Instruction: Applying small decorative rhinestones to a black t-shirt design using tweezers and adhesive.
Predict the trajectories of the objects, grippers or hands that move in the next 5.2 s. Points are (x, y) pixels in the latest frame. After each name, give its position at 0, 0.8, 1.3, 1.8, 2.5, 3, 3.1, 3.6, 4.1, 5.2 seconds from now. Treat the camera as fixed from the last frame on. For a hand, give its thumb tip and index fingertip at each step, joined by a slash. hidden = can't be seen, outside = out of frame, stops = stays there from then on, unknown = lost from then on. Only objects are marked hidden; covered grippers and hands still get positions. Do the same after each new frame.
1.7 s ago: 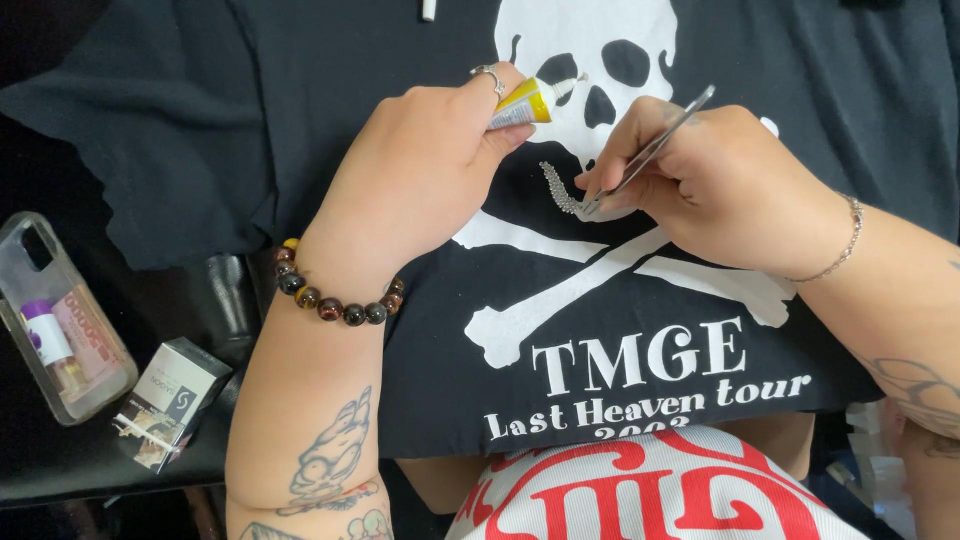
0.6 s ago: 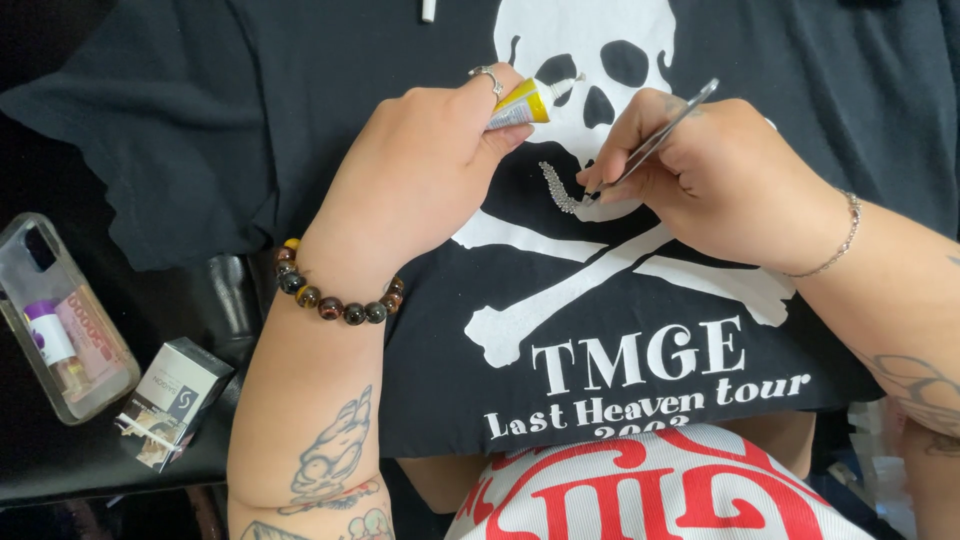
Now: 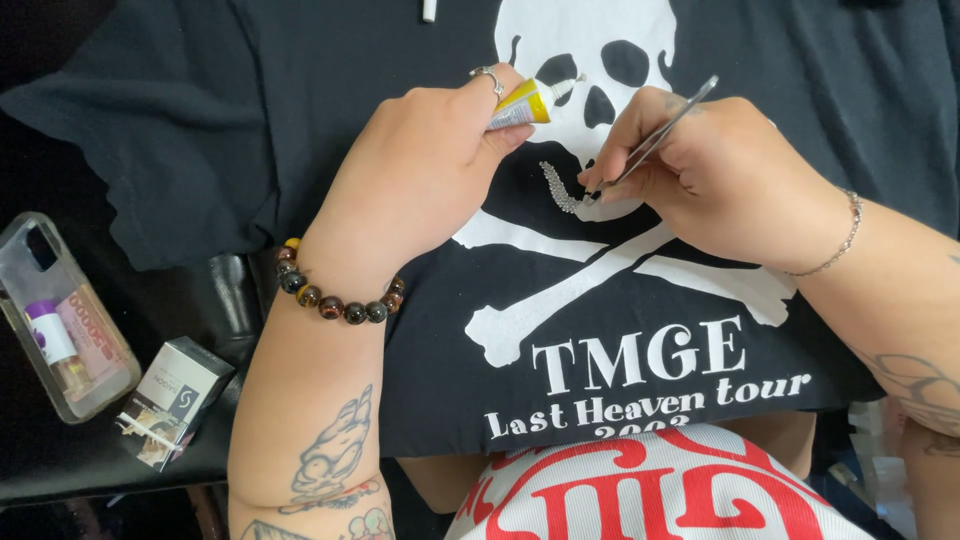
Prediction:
yellow and white glue tube: (522, 105) (523, 105) (521, 107) (520, 106) (521, 108) (526, 113) (533, 124) (544, 127) stops
metal tweezers: (653, 139) (657, 136) (711, 62) (706, 84) (695, 93) (709, 67) (718, 48) (737, 33) (732, 39) (736, 48)
tiny silver rhinestone: hidden hidden hidden hidden hidden (629, 151) (639, 114) (627, 99) (612, 114) (613, 115)
left hand: (517, 128)/(507, 95) (518, 128)/(508, 98) (513, 127)/(507, 97) (515, 127)/(507, 86) (515, 129)/(508, 96) (519, 133)/(505, 121) (531, 143)/(530, 114) (538, 145)/(530, 131) (541, 144)/(539, 127) (535, 144)/(539, 126)
right hand: (627, 172)/(619, 193) (628, 169)/(622, 178) (688, 104)/(697, 65) (661, 135)/(682, 128) (661, 141)/(657, 158) (664, 110)/(692, 84) (687, 76)/(729, 41) (694, 55)/(729, 16) (684, 68)/(722, 21) (677, 76)/(736, 34)

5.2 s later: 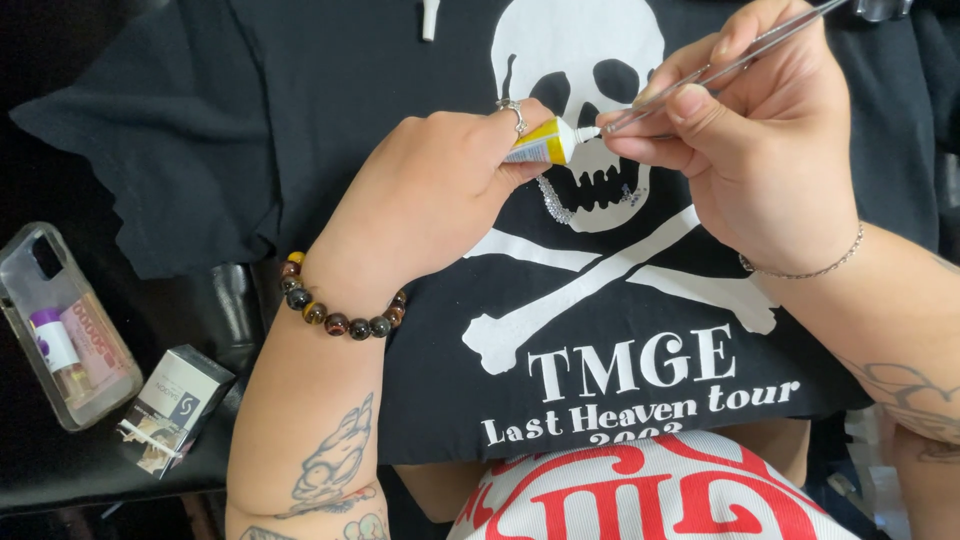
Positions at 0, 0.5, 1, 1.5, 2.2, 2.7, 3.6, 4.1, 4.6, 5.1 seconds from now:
yellow and white glue tube: (543, 143) (543, 144) (541, 144) (540, 144) (547, 142) (495, 129) stops
metal tweezers: (720, 71) (719, 71) (721, 71) (722, 71) (775, 74) (655, 145) (627, 209) (632, 205) stops
tiny silver rhinestone: (605, 132) (603, 133) (601, 134) (600, 134) (610, 125) (575, 215) hidden hidden hidden hidden
left hand: (530, 159)/(534, 142) (535, 160)/(538, 140) (532, 161)/(532, 145) (528, 160)/(530, 150) (543, 161)/(545, 142) (494, 149)/(478, 140) (501, 153)/(479, 146) (499, 153)/(473, 157) (499, 153)/(478, 152) (498, 155)/(479, 147)
right hand: (665, 95)/(720, 58) (666, 97)/(721, 60) (662, 93)/(719, 61) (663, 95)/(719, 63) (670, 102)/(750, 72) (613, 189)/(613, 188) (634, 208)/(594, 216) (634, 204)/(595, 218) stops

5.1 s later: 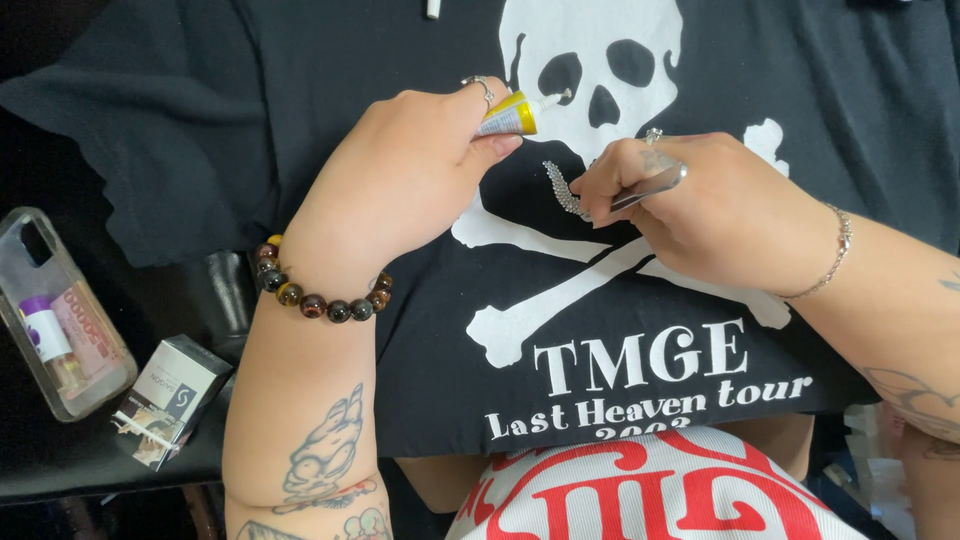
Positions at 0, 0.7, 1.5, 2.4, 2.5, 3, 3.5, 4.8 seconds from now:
yellow and white glue tube: (509, 116) (507, 116) (503, 118) (506, 122) (513, 129) (546, 133) stops
metal tweezers: (642, 189) (726, 46) (716, 83) (727, 74) (734, 62) (739, 40) (729, 46) (742, 49)
tiny silver rhinestone: hidden hidden hidden (654, 162) (656, 136) (632, 103) (619, 114) (615, 115)
left hand: (504, 139)/(484, 131) (504, 138)/(482, 144) (503, 140)/(484, 142) (506, 143)/(476, 154) (513, 147)/(484, 156) (539, 154)/(542, 131) (542, 148)/(546, 126) (544, 143)/(547, 133)
right hand: (651, 191)/(606, 202) (692, 90)/(716, 61) (708, 125)/(690, 128) (690, 118)/(709, 105) (690, 95)/(725, 70) (696, 58)/(760, 21) (692, 63)/(736, 25) (684, 75)/(735, 42)

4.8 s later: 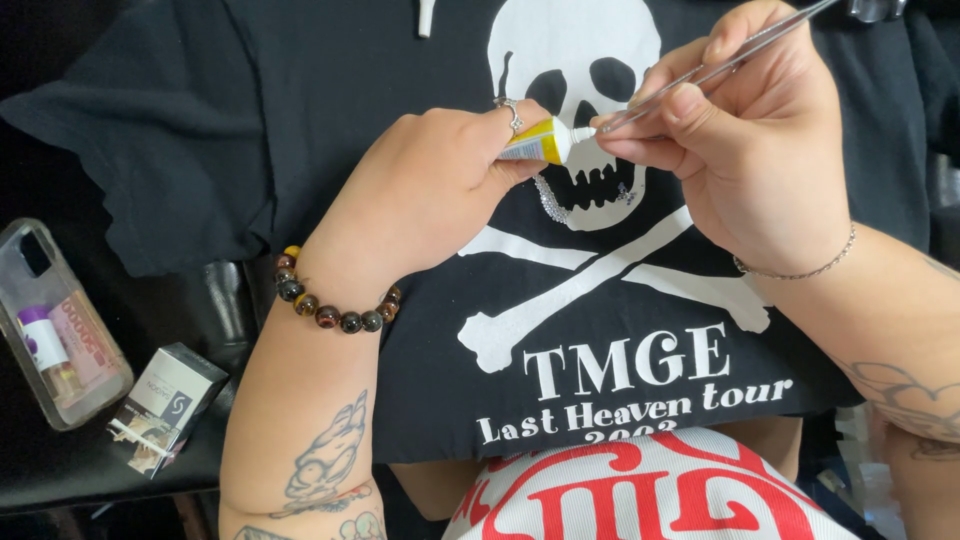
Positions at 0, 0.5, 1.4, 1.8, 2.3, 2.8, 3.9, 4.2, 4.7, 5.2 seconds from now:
yellow and white glue tube: (538, 143) (538, 142) (537, 144) (537, 144) (538, 144) (524, 138) (497, 129) stops
metal tweezers: (715, 69) (713, 70) (709, 73) (708, 74) (707, 75) (690, 80) (630, 188) (639, 174) (633, 185) (631, 183)
left hand: (532, 157)/(535, 147) (532, 160)/(535, 147) (532, 158)/(535, 146) (530, 158)/(531, 149) (530, 158)/(531, 149) (523, 158)/(534, 128) (497, 151)/(485, 143) stops
right hand: (663, 93)/(709, 63) (661, 95)/(714, 61) (662, 98)/(713, 62) (661, 96)/(714, 60) (664, 97)/(715, 60) (640, 113)/(688, 75) (617, 197)/(596, 203) (627, 191)/(607, 198) (625, 195)/(597, 204) (630, 194)/(597, 201)

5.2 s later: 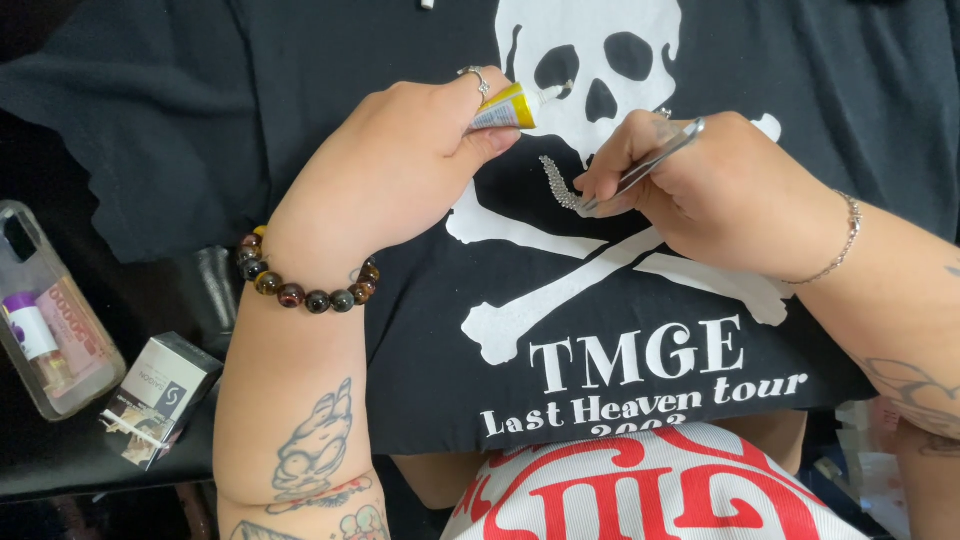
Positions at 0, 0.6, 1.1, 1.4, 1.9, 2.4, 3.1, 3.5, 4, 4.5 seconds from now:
metal tweezers: (645, 165) (648, 162) (647, 162) (655, 154) (713, 61) (723, 84) (724, 79) (692, 129) (679, 135) (679, 134)
left hand: (507, 133)/(491, 123) (507, 132)/(491, 127) (507, 134)/(491, 128) (507, 133)/(491, 128) (510, 138)/(487, 150) (511, 142)/(482, 157) stops
right hand: (643, 177)/(608, 184) (644, 175)/(609, 184) (640, 175)/(609, 184) (639, 174)/(614, 182) (684, 89)/(697, 66) (704, 124)/(706, 122) (692, 119)/(709, 104) (635, 187)/(653, 171) (631, 189)/(641, 172) (630, 189)/(640, 172)

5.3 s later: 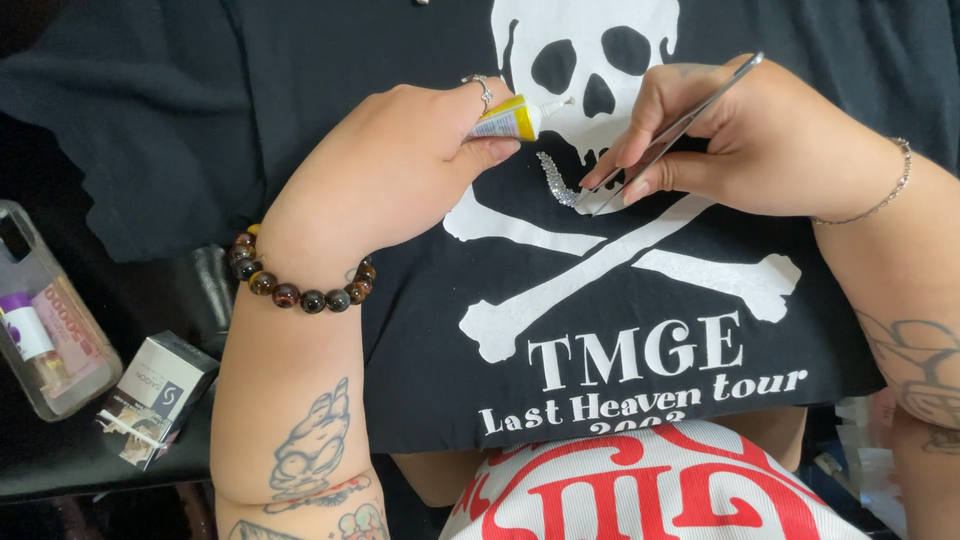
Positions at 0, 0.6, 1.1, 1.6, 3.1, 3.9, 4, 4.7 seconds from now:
yellow and white glue tube: (509, 120) (509, 121) (505, 119) (504, 120) (505, 121) (523, 116) (530, 119) (540, 126)
metal tweezers: (674, 131) (696, 101) (711, 55) (714, 81) (728, 44) (753, 19) (756, 22) (761, 33)
tiny silver rhinestone: hidden hidden hidden hidden (666, 102) (669, 66) (666, 74) (661, 88)
left hand: (509, 146)/(464, 155) (507, 143)/(468, 157) (507, 140)/(481, 154) (506, 145)/(483, 151) (507, 144)/(481, 158) (517, 134)/(515, 112) (523, 137)/(523, 111) (529, 142)/(530, 116)
right hand: (625, 186)/(639, 168) (643, 168)/(654, 138) (698, 76)/(701, 51) (695, 119)/(694, 100) (717, 50)/(745, 22) (747, 1)/(702, 41) (743, 11)/(702, 49) (742, 26)/(741, 10)

